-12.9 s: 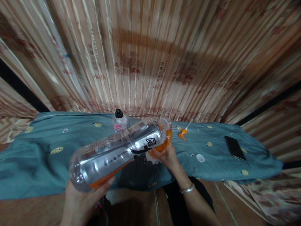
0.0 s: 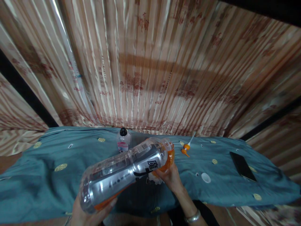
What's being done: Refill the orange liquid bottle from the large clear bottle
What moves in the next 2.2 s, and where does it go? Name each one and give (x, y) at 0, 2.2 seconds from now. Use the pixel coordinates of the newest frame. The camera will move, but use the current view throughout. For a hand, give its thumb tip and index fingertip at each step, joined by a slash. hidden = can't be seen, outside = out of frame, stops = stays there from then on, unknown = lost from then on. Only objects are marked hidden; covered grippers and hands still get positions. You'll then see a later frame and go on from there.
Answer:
left hand: (112, 189)/(93, 171) (116, 193)/(99, 177)

